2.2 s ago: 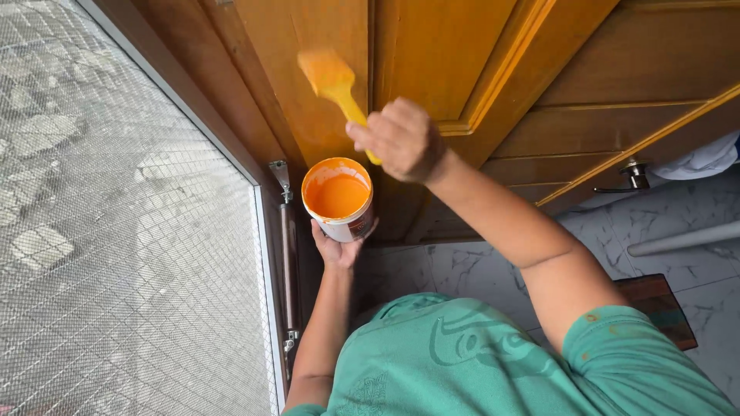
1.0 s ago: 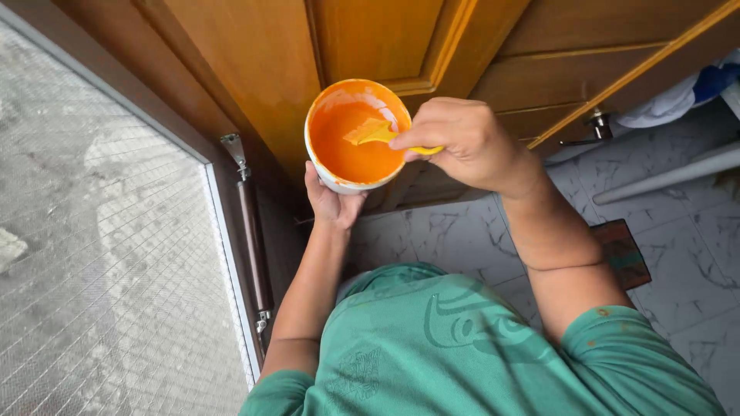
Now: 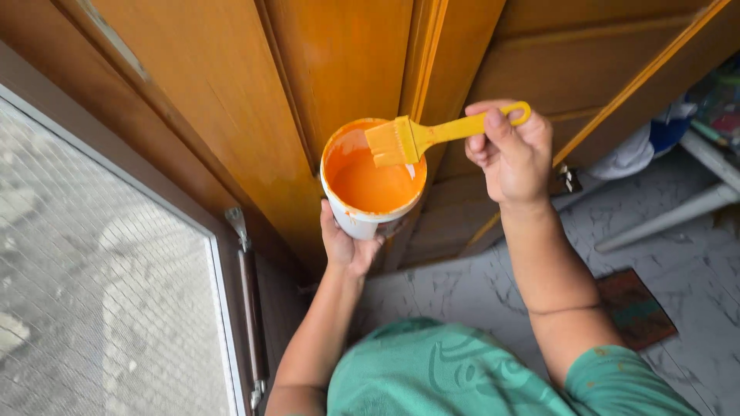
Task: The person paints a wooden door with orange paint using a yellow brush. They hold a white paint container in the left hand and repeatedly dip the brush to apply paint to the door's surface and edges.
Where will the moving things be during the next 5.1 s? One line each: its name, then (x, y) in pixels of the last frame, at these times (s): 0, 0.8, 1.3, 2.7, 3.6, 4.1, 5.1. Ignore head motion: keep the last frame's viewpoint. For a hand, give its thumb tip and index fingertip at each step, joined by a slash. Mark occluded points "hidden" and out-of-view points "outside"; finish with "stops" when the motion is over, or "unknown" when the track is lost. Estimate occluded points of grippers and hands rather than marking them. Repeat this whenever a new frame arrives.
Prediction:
yellow paintbrush: (445, 132) (418, 29) (412, 7) outside outside (406, 31) (421, 89)
white paint container: (372, 179) (357, 158) (357, 154) (336, 150) (335, 158) (345, 185) (352, 188)
left hand: (321, 201)/(358, 179) (306, 178)/(351, 152) (307, 175)/(350, 151) (283, 177)/(329, 147) (289, 183)/(334, 155) (304, 202)/(343, 178) (313, 204)/(350, 183)
right hand: (496, 111)/(477, 111) (427, 66)/(421, 47) (432, 29)/(417, 12) outside outside (418, 75)/(413, 65) (424, 126)/(419, 111)

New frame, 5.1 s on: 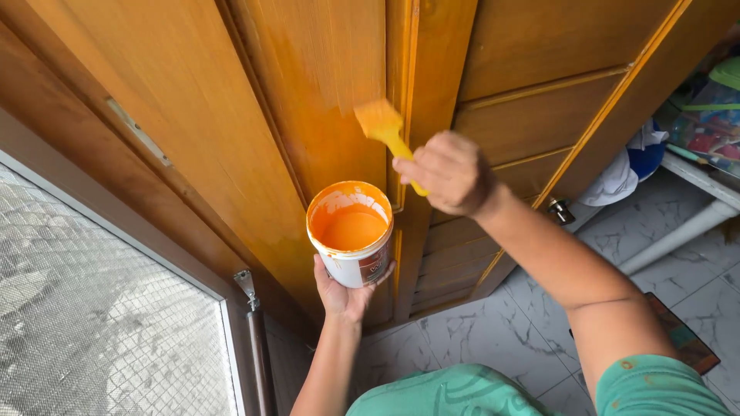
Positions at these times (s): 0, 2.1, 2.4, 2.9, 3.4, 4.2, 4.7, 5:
yellow paintbrush: (395, 143) outside (361, 78) (344, 158) (336, 176) (374, 124) (395, 124) (403, 176)
white paint container: (350, 233) (331, 210) (329, 214) (328, 233) (337, 243) (336, 247) (338, 245) (342, 245)
left hand: (314, 253)/(348, 229) (289, 237)/(330, 206) (289, 239)/(328, 208) (287, 258)/(324, 228) (299, 265)/(333, 239) (303, 269)/(334, 245) (306, 267)/(335, 243) (310, 264)/(339, 241)
right hand: (404, 174)/(396, 163) (366, 34)/(353, 24) (381, 99)/(369, 93) (355, 178)/(346, 169) (346, 197)/(334, 184) (389, 162)/(381, 151) (404, 166)/(398, 154) (411, 198)/(406, 187)

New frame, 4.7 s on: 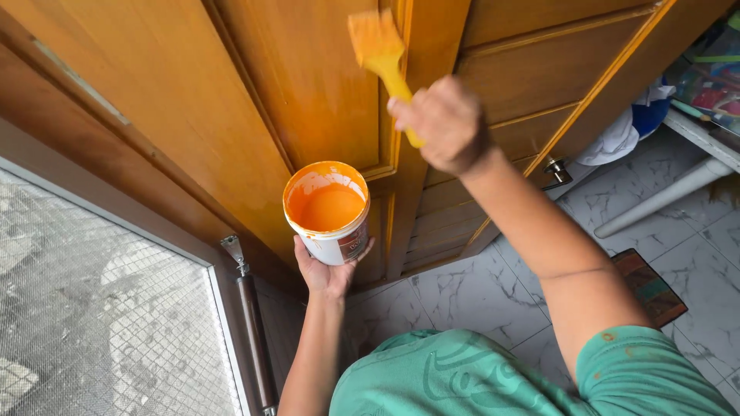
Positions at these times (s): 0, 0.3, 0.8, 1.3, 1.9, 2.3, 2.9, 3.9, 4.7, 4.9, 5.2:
yellow paintbrush: (392, 79) (400, 140) (400, 158) (369, 218) (378, 180) (381, 148) outside outside outside outside outside
white paint container: (328, 213) (333, 212) (339, 204) (346, 204) (341, 202) (335, 192) (302, 130) (290, 144) (299, 163) (300, 170) (303, 174)
left hand: (295, 235)/(325, 210) (299, 232)/(330, 208) (301, 225)/(335, 201) (303, 226)/(333, 203) (297, 226)/(329, 201) (288, 213)/(327, 185) (243, 163)/(293, 129) (237, 175)/(280, 142) (244, 192)/(290, 161) (248, 196)/(292, 166) (252, 202)/(295, 172)
right hand: (401, 128)/(395, 114) (407, 165)/(403, 152) (406, 180)/(401, 171) (371, 224)/(362, 218) (397, 167)/(388, 168) (407, 131)/(393, 130) outside outside (270, 27)/(260, 12) (286, 31)/(281, 25) (273, 20)/(253, 3)

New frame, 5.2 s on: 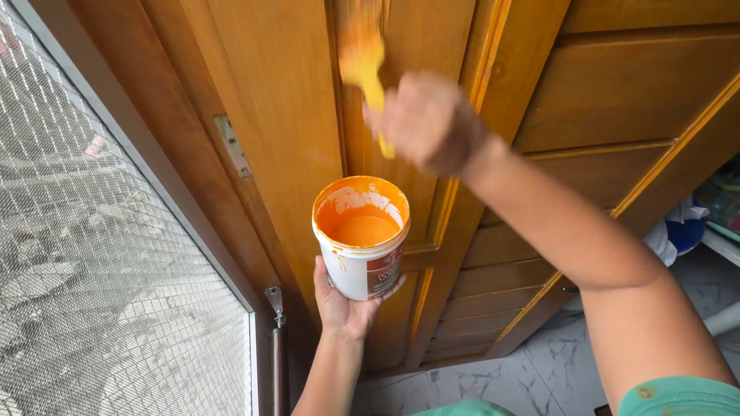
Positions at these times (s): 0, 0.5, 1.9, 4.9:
yellow paintbrush: (372, 88) (398, 46) (388, 194) outside
white paint container: (362, 238) (364, 244) (364, 263) (346, 132)
left hand: (316, 257)/(353, 234) (321, 262)/(356, 241) (327, 279)/(360, 257) (291, 156)/(338, 131)
right hand: (383, 123)/(374, 112) (404, 100)/(395, 80) (394, 214)/(390, 205) outside

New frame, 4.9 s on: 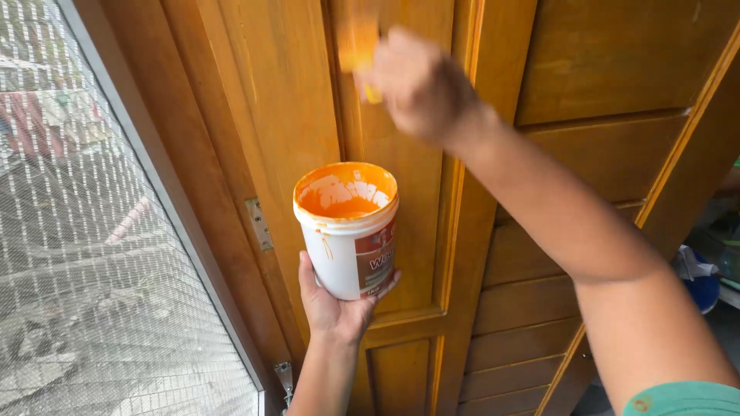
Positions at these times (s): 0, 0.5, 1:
yellow paintbrush: (364, 60) (353, 28) (364, 28)
white paint container: (348, 231) (345, 211) (346, 222)
left hand: (300, 254)/(341, 230) (296, 237)/(339, 210) (301, 247)/(341, 220)
right hand: (373, 89)/(370, 86) (367, 84)/(361, 83) (375, 47)/(376, 51)

